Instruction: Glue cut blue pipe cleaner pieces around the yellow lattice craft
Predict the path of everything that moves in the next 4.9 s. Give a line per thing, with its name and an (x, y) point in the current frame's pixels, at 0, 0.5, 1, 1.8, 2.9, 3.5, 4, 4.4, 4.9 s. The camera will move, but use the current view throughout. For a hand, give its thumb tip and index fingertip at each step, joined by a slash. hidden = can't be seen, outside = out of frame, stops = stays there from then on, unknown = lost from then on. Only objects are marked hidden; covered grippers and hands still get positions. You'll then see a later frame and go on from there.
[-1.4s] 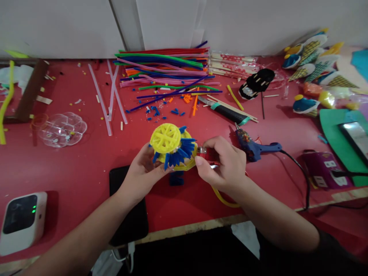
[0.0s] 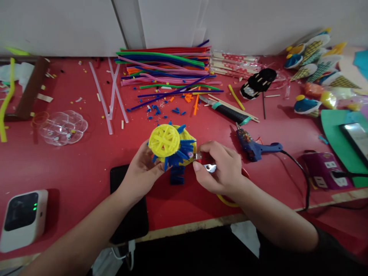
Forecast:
red lighter: (204, 159) (206, 157) (209, 154) (222, 171) (211, 186) (220, 181) (213, 154) (207, 155) (207, 155)
left hand: (172, 162)/(162, 142) (172, 163)/(163, 141) (170, 163)/(163, 143) (163, 158)/(159, 148) (164, 157)/(159, 148) (171, 161)/(158, 136) (178, 167)/(161, 148) (184, 171)/(169, 151) (184, 170)/(169, 153)
right hand: (196, 163)/(198, 160) (196, 162)/(199, 158) (199, 158)/(206, 156) (199, 155)/(202, 155) (197, 175)/(186, 161) (201, 168)/(199, 163) (204, 159)/(209, 153) (201, 160)/(208, 153) (200, 160)/(206, 151)

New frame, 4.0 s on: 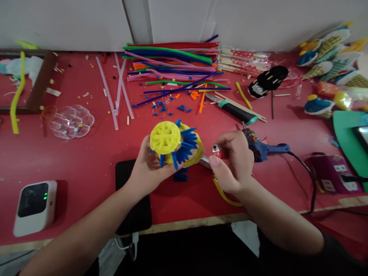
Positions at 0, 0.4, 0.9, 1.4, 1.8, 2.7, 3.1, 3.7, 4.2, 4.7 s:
yellow lattice craft with blue spikes: (174, 143) (180, 147) (180, 148) (179, 148) (177, 144) (182, 137) (176, 142) (174, 143) (172, 144) (172, 141)
red lighter: (219, 152) (213, 153) (212, 153) (211, 153) (224, 147) (218, 155) (216, 159) (211, 162) (207, 161) (208, 160)
left hand: (182, 164)/(166, 144) (189, 168)/(174, 148) (189, 167)/(174, 149) (189, 168)/(172, 149) (184, 165)/(171, 141) (167, 161)/(166, 139) (166, 158)/(166, 137) (168, 159)/(168, 140) (180, 164)/(168, 140) (182, 163)/(166, 143)
right hand: (209, 157)/(214, 150) (206, 157)/(214, 151) (205, 157)/(212, 149) (206, 157)/(209, 149) (202, 153)/(209, 142) (196, 153)/(195, 154) (193, 156)/(191, 157) (192, 157)/(188, 160) (190, 158)/(185, 158) (191, 156)/(190, 154)

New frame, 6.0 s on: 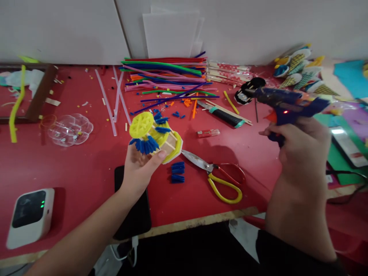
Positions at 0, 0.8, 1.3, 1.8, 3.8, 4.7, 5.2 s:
yellow lattice craft with blue spikes: (153, 136) (159, 141) (160, 139) (159, 139) (158, 137) (166, 136) (163, 136)
blue hot glue gun: (286, 103) (220, 170) (221, 166) (220, 168) (225, 165) (230, 167) (232, 168)
left hand: (167, 153)/(150, 140) (170, 161)/(146, 137) (171, 161)/(146, 137) (171, 161)/(146, 139) (171, 158)/(149, 140) (178, 161)/(158, 140) (177, 160)/(157, 139)
right hand: (275, 120)/(274, 125) (208, 170)/(205, 164) (209, 165)/(210, 164) (208, 165)/(211, 164) (212, 162)/(216, 164) unknown

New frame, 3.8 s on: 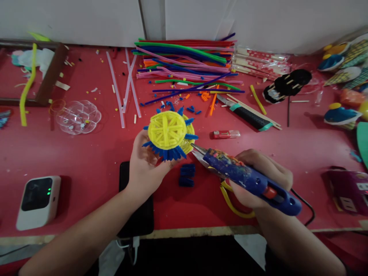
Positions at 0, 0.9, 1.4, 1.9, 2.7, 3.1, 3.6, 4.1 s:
yellow lattice craft with blue spikes: (170, 134) (178, 135) (176, 135) (166, 128) (167, 131) (166, 131) (159, 125) (164, 128)
blue hot glue gun: (248, 179) (253, 181) (256, 183) (266, 174) (279, 163) stops
left hand: (182, 160)/(158, 137) (190, 165)/(169, 138) (190, 165)/(168, 138) (177, 155)/(143, 128) (180, 157)/(156, 132) (180, 158)/(156, 132) (176, 149)/(154, 128) (179, 155)/(155, 132)

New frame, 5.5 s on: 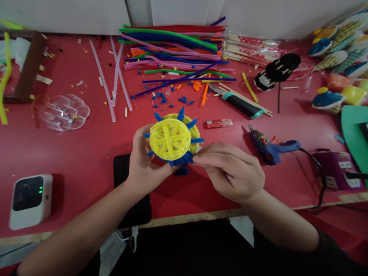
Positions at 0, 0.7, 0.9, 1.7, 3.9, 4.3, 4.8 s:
yellow lattice craft with blue spikes: (173, 140) (172, 140) (171, 137) (147, 120) (174, 137) (124, 108) (151, 120)
cut blue pipe cleaner piece: hidden hidden hidden (179, 168) (191, 155) hidden hidden
cut blue pipe cleaner piece: (169, 153) (169, 153) (169, 153) (169, 153) (169, 153) (169, 153) (182, 151)
left hand: (185, 173)/(155, 129) (187, 172)/(156, 130) (185, 166)/(155, 129) (172, 142)/(146, 121) (183, 165)/(156, 128) (153, 128)/(134, 115) (171, 143)/(157, 123)
right hand: (205, 160)/(191, 164) (200, 163)/(187, 166) (202, 161)/(197, 161) (184, 167)/(182, 172) (201, 161)/(193, 159) (188, 149)/(181, 150) (172, 152)/(172, 152)

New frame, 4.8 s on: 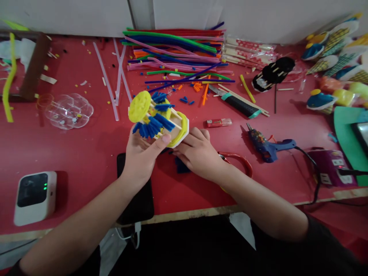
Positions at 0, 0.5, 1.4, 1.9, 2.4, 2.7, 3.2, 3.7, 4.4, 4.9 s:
yellow lattice craft with blue spikes: (155, 118) (162, 125) (175, 132) (176, 133) (176, 133) (175, 132) (173, 130) (136, 108) (163, 126) (172, 130)
cut blue pipe cleaner piece: (187, 147) (204, 145) (195, 144) (195, 145) (196, 146) (197, 145) (195, 141) hidden hidden hidden
cut blue pipe cleaner piece: (163, 145) (163, 145) (163, 145) (163, 145) (163, 145) (163, 145) (163, 145) (163, 145) (210, 137) (203, 135)
left hand: (174, 140)/(160, 121) (176, 152)/(149, 122) (183, 167)/(157, 124) (183, 166)/(158, 122) (181, 166)/(160, 123) (182, 166)/(159, 125) (184, 164)/(160, 122) (165, 136)/(141, 117) (178, 154)/(151, 120) (180, 160)/(160, 123)
right hand: (174, 150)/(173, 151) (205, 149)/(202, 145) (203, 149)/(196, 148) (205, 151)/(197, 150) (211, 148)/(197, 150) (210, 149)/(199, 152) (211, 147)/(198, 147) (179, 159)/(166, 161) (206, 139)/(207, 134) (208, 143)/(203, 140)

